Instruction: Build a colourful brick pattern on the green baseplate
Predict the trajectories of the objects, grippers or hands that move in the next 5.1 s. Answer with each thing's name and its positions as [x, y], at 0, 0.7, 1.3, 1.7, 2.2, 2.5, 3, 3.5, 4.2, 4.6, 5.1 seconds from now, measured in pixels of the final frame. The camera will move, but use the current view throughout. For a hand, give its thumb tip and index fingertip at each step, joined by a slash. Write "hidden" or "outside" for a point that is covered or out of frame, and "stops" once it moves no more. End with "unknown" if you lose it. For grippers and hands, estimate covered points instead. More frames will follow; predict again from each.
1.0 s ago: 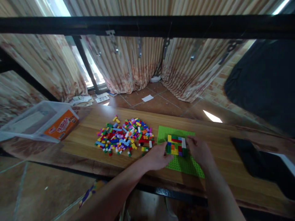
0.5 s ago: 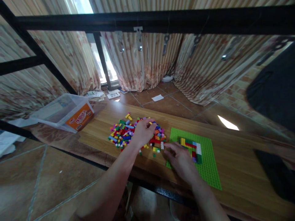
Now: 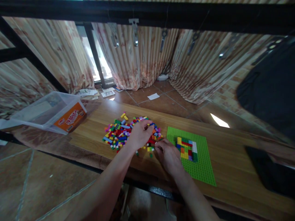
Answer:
white rectangular brick: [162, 143] [166, 141] [180, 143] [183, 145] [161, 149] [155, 148] [156, 148] stops
left hand: [153, 126]/[154, 124] [164, 139]/[167, 142] [168, 143]/[170, 146] [173, 151]/[173, 146] [150, 126]/[153, 127] [138, 120]/[141, 121] [124, 125]/[129, 124] [128, 131]/[132, 129] [151, 132]/[153, 129] [152, 132]/[150, 131] [152, 131]/[150, 131]
right hand: [157, 147]/[155, 150] [167, 143]/[164, 141] [183, 144]/[182, 145] [187, 145]/[185, 147] [163, 150]/[162, 152] [156, 148]/[155, 149] [145, 149]/[143, 146] [149, 146]/[146, 146] [162, 142]/[159, 143] [163, 143]/[160, 145] [161, 144]/[157, 145]

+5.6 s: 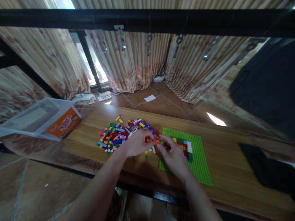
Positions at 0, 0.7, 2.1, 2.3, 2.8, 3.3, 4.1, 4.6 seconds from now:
orange rectangular brick: [157, 141] [157, 147] hidden hidden hidden [152, 149] stops
left hand: [154, 142]/[153, 144] [137, 136]/[143, 134] [169, 150]/[173, 148] [171, 149]/[175, 147] [171, 147]/[175, 144] [172, 147]/[175, 144] [171, 147]/[174, 146] [177, 146]/[174, 147]
right hand: [159, 144]/[158, 137] [156, 148]/[157, 147] [192, 142]/[189, 143] [191, 143]/[187, 144] [179, 147]/[175, 146] [177, 147]/[174, 146] [177, 147]/[174, 147] [198, 141]/[195, 140]

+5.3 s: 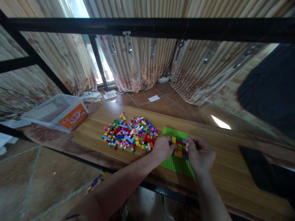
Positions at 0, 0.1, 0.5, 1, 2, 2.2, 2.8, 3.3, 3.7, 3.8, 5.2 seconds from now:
left hand: [175, 146]/[172, 145] [177, 145]/[173, 144] [148, 122]/[151, 124] [143, 120]/[145, 121] [127, 114]/[129, 115] [120, 111]/[122, 112] [114, 113]/[116, 115] [136, 125]/[137, 129] [130, 131]/[134, 132] [128, 132]/[134, 131] [138, 139]/[139, 140]
right hand: [189, 139]/[187, 138] [186, 139]/[184, 138] [170, 143]/[167, 141] [155, 143]/[149, 140] [144, 144]/[144, 142] [144, 142]/[145, 142] [143, 142]/[143, 141] [142, 141]/[142, 142] [145, 138]/[145, 138] [147, 137]/[146, 137] [142, 136]/[142, 139]

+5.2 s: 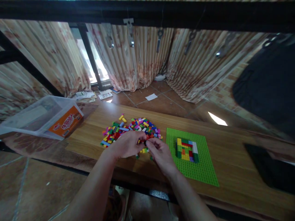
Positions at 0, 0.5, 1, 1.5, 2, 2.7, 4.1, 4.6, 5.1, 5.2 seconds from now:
small light blue brick: [145, 142] [156, 137] [161, 140] [166, 141] [196, 144] hidden [187, 146] stops
left hand: [143, 144]/[144, 145] [153, 142]/[151, 144] [153, 142]/[153, 142] [146, 141]/[148, 141] [167, 146]/[168, 145] [192, 165]/[187, 148] [194, 163]/[193, 152] [191, 164]/[188, 149] [186, 150]/[181, 136] [182, 149]/[178, 136]
right hand: [148, 141]/[147, 144] [154, 138]/[153, 142] [165, 136]/[160, 139] [167, 139]/[163, 139] [198, 142]/[195, 145] [187, 143]/[186, 142] [190, 143]/[189, 148] [189, 144]/[189, 148] [211, 139]/[206, 142] [209, 141]/[206, 141]

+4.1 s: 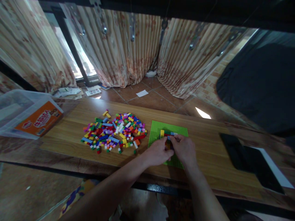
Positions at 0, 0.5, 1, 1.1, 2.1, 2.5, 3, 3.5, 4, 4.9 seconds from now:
left hand: [173, 154]/[174, 144] [171, 155]/[170, 141] [166, 142]/[163, 129] [162, 141]/[160, 130] [161, 150]/[162, 139] [161, 150]/[161, 139] [161, 151]/[162, 139] [161, 151]/[161, 139] [161, 151]/[161, 139] [149, 135]/[151, 130]
right hand: [171, 136]/[171, 140] [170, 136]/[171, 141] [188, 131]/[185, 134] [187, 132]/[185, 133] [177, 132]/[176, 133] [174, 136]/[173, 136] [174, 138]/[170, 137] [173, 137]/[173, 136] [172, 135]/[175, 134] [184, 131]/[183, 132]

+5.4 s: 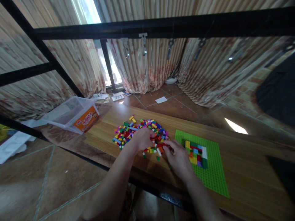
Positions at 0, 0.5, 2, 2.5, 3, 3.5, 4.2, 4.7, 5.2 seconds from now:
small dark red brick: [153, 139] [159, 141] [204, 145] [201, 150] stops
left hand: [153, 143]/[154, 140] [158, 143]/[160, 145] [149, 133]/[148, 132] [154, 129]/[151, 131] stops
right hand: [165, 146]/[161, 143] [164, 144]/[161, 139] [206, 145]/[204, 143] [204, 151]/[202, 149] [203, 153]/[201, 152] stops

